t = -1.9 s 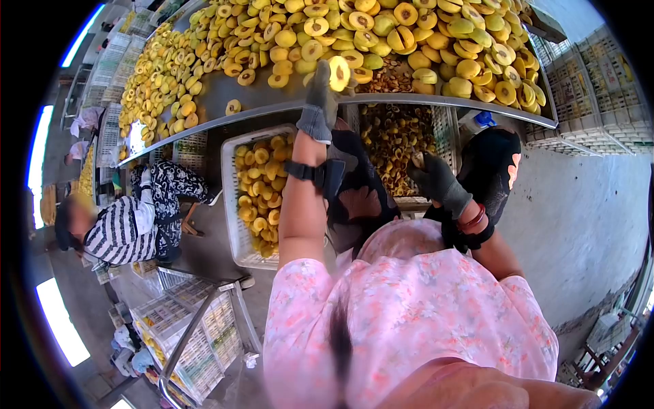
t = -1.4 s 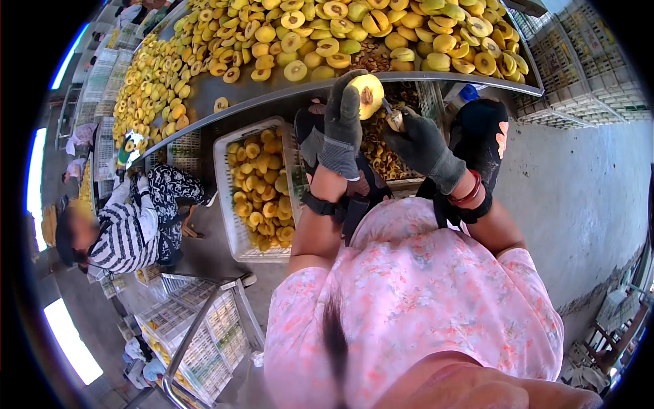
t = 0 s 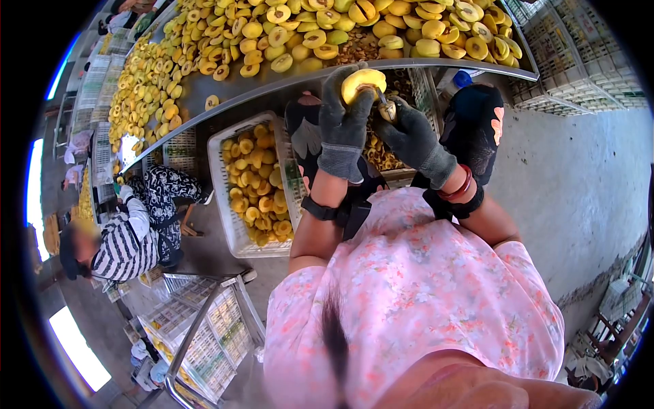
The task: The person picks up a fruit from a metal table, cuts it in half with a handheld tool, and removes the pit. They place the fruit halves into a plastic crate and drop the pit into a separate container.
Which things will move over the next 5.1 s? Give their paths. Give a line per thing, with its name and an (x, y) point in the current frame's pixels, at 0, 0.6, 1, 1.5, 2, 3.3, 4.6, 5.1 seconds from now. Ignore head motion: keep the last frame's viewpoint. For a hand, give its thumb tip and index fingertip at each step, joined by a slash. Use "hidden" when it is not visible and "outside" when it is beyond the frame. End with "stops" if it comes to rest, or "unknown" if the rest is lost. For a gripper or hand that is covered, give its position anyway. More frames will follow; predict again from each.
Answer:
wooden-handled pitting knife: (386, 108) (384, 112) (384, 128) (375, 136) (381, 120) (389, 106) (384, 129) (382, 140)
yellow peach half: (363, 85) (370, 90) (372, 103) (281, 135) (255, 138) hidden hidden hidden
yellow peach half: hidden hidden hidden hidden hidden (369, 94) (378, 109) (381, 118)
left hand: (370, 89)/(354, 71) (374, 96)/(366, 78) (369, 106)/(376, 87) (268, 132)/(272, 123) (259, 141)/(246, 139) (360, 87)/(362, 78) (360, 98)/(376, 97) (367, 104)/(381, 105)
right hand: (376, 122)/(376, 117) (376, 123)/(374, 112) (376, 138)/(374, 138) (366, 152)/(366, 150) (377, 128)/(384, 122) (382, 116)/(395, 102) (378, 145)/(375, 148) (379, 155)/(377, 157)

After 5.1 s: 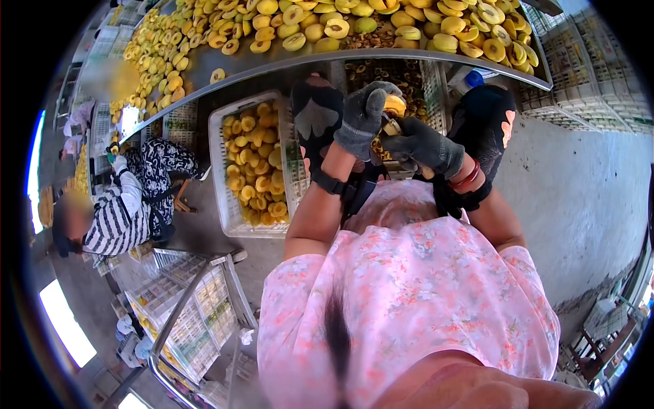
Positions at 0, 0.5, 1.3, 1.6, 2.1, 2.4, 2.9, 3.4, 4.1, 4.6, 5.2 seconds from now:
wooden-handled pitting knife: (392, 128) (384, 125) (390, 116) (399, 118) (396, 103) (390, 94) (390, 107) (384, 120) (388, 127) (389, 124) (398, 120)
yellow peach half: (393, 105) (337, 89) hidden hidden hidden hidden hidden hidden hidden hidden hidden
yellow peach half: (336, 29) (336, 29) (336, 29) (337, 25) (336, 33) (363, 68) (379, 86) (378, 97) (289, 102) hidden hidden
yellow peach half: (327, 46) (327, 46) (327, 46) (327, 46) (327, 46) (327, 46) (327, 46) (327, 46) (327, 46) (327, 46) (314, 32)
left hand: (381, 89)/(394, 92) (298, 79)/(328, 76) (255, 94)/(245, 89) (338, 25)/(330, 8) (341, 31)/(331, 26) (348, 56)/(359, 52) (344, 76)/(385, 69) (346, 79)/(387, 83) (258, 94)/(287, 89) (216, 158)/(208, 166) (331, 42)/(315, 41)
right hand: (388, 143)/(386, 144) (380, 141)/(378, 139) (382, 127)/(389, 128) (391, 130)/(398, 130) (388, 115)/(398, 121) (384, 106)/(395, 91) (380, 118)/(385, 110) (375, 139)/(375, 137) (381, 142)/(385, 146) (384, 135)/(393, 134) (394, 131)/(402, 130)

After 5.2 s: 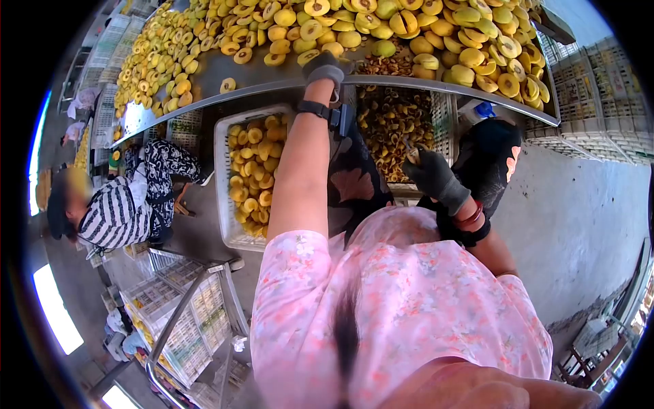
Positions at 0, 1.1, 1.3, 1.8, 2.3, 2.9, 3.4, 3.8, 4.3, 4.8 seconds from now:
wooden-handled pitting knife: (412, 154) (429, 87) (408, 118) (407, 127) (400, 144) (405, 154) (400, 144) (412, 144) (409, 132) (419, 143)
yellow peach half: (332, 51) (383, 108) (381, 105) (389, 112) (395, 119) (279, 148) hidden hidden hidden hidden
yellow peach half: (332, 51) (332, 51) (332, 51) (332, 51) (332, 51) (332, 51) (332, 51) (337, 47) (373, 85) (400, 116)
left hand: (349, 65)/(332, 61) (356, 81)/(375, 88) (359, 86)/(378, 89) (369, 104)/(384, 91) (395, 119)/(395, 102) (266, 143)/(269, 143) (293, 82)/(280, 74) (344, 59)/(333, 41) (352, 77)/(373, 72) (395, 125)/(389, 96)
right hand: (407, 166)/(415, 165) (414, 96)/(413, 90) (400, 129)/(401, 113) (396, 135)/(395, 125) (390, 162)/(387, 164) (397, 169)/(394, 166) (393, 156)/(400, 156) (407, 155)/(413, 157) (401, 142)/(407, 144) (404, 154)/(403, 145)

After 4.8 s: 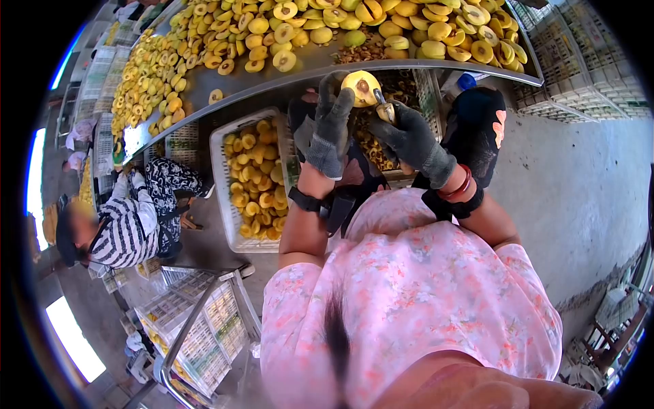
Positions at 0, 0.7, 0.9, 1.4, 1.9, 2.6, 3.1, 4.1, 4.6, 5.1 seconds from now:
wooden-handled pitting knife: (385, 111) (379, 114) (380, 115) (382, 115) (384, 115) (382, 117) (373, 116) (373, 127) (380, 137) (384, 121)
yellow peach half: (361, 89) (351, 93) (352, 95) (361, 99) (365, 100) (363, 101) (354, 98) (360, 106) (372, 113) (338, 101)
left hand: (356, 97)/(348, 73) (361, 98)/(342, 79) (354, 100)/(342, 83) (370, 113)/(360, 85) (375, 111)/(366, 87) (373, 117)/(360, 87) (355, 109)/(352, 85) (355, 109)/(360, 93) (363, 110)/(377, 99) (313, 90)/(338, 81)
right hand: (371, 124)/(371, 117) (370, 131)/(371, 127) (370, 126)/(370, 120) (372, 129)/(367, 117) (373, 127)/(373, 116) (368, 128)/(365, 117) (363, 128)/(363, 115) (368, 145)/(371, 146) (379, 153)/(376, 150) (376, 135)/(377, 135)

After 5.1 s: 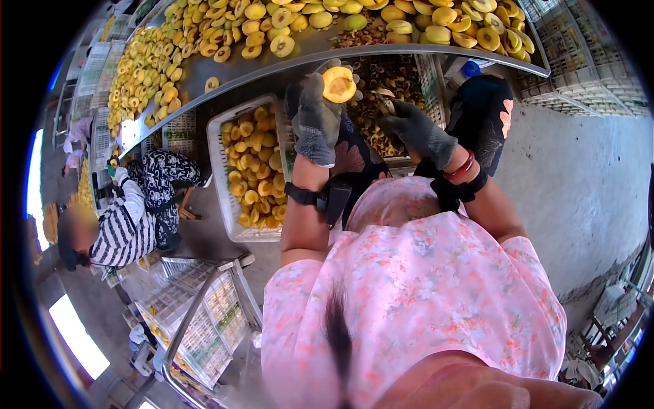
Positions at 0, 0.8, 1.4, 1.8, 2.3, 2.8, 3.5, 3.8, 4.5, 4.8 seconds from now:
wooden-handled pitting knife: (387, 106) (390, 98) (399, 99) (389, 102) (380, 101) (370, 99) (374, 103) (372, 104) (372, 120) (375, 129)
yellow peach half: (338, 85) (359, 106) (230, 191) hidden hidden hidden hidden hidden hidden hidden
yellow peach half: (282, 45) (282, 45) (282, 45) (282, 45) (288, 44) (345, 77) (356, 79) (356, 80) (363, 95) (369, 106)
left hand: (312, 74)/(339, 65) (370, 98)/(359, 89) (238, 183)/(220, 191) (258, 63)/(241, 61) (291, 42)/(272, 31) (343, 72)/(340, 61) (355, 85)/(349, 67) (353, 86)/(351, 68) (359, 99)/(365, 81) (364, 103)/(373, 94)
right hand: (379, 120)/(380, 121) (387, 104)/(389, 100) (391, 102)/(397, 87) (381, 108)/(388, 95) (374, 111)/(383, 114) (359, 112)/(364, 104) (367, 117)/(363, 105) (365, 121)/(362, 119) (366, 133)/(368, 134) (377, 137)/(373, 142)

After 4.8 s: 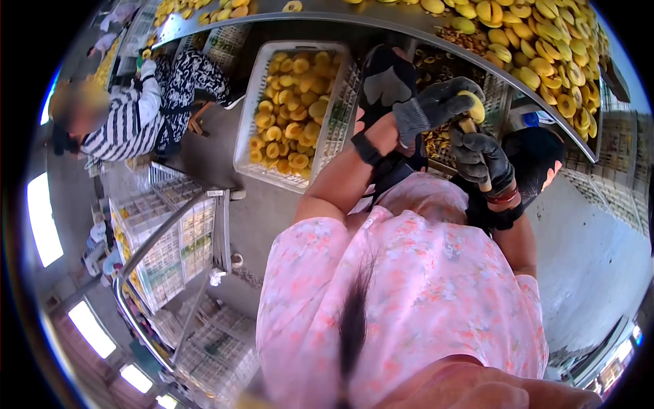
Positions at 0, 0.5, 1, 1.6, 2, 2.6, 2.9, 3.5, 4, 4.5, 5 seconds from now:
wooden-handled pitting knife: (469, 129) (448, 119) (455, 112) (461, 117) (457, 111) (479, 95) (484, 103) (488, 107) (477, 111) (472, 117) (478, 136)
yellow peach half: (471, 106) (416, 73) hidden hidden hidden hidden hidden hidden hidden hidden hidden
yellow peach half: outside outside outside (389, 0) (421, 7) (471, 69) (484, 76) (489, 79) (485, 88) (481, 94) (490, 115)
left hand: (472, 101)/(479, 98) (400, 58)/(416, 63) (325, 39)/(305, 26) (384, 1)/outside (423, 13)/outside (463, 55)/(470, 48) (493, 94)/(484, 63) (493, 102)/(488, 63) (484, 75)/(487, 68) (466, 68)/(488, 83) (499, 95)/(501, 108)
right hand: (467, 137)/(460, 138) (440, 130)/(439, 132) (442, 120)/(444, 123) (450, 126)/(452, 127) (447, 123)/(451, 124) (466, 101)/(465, 93) (471, 110)/(465, 102) (474, 111)/(468, 98) (466, 114)/(462, 109) (457, 131)/(453, 126) (466, 146)/(464, 145)

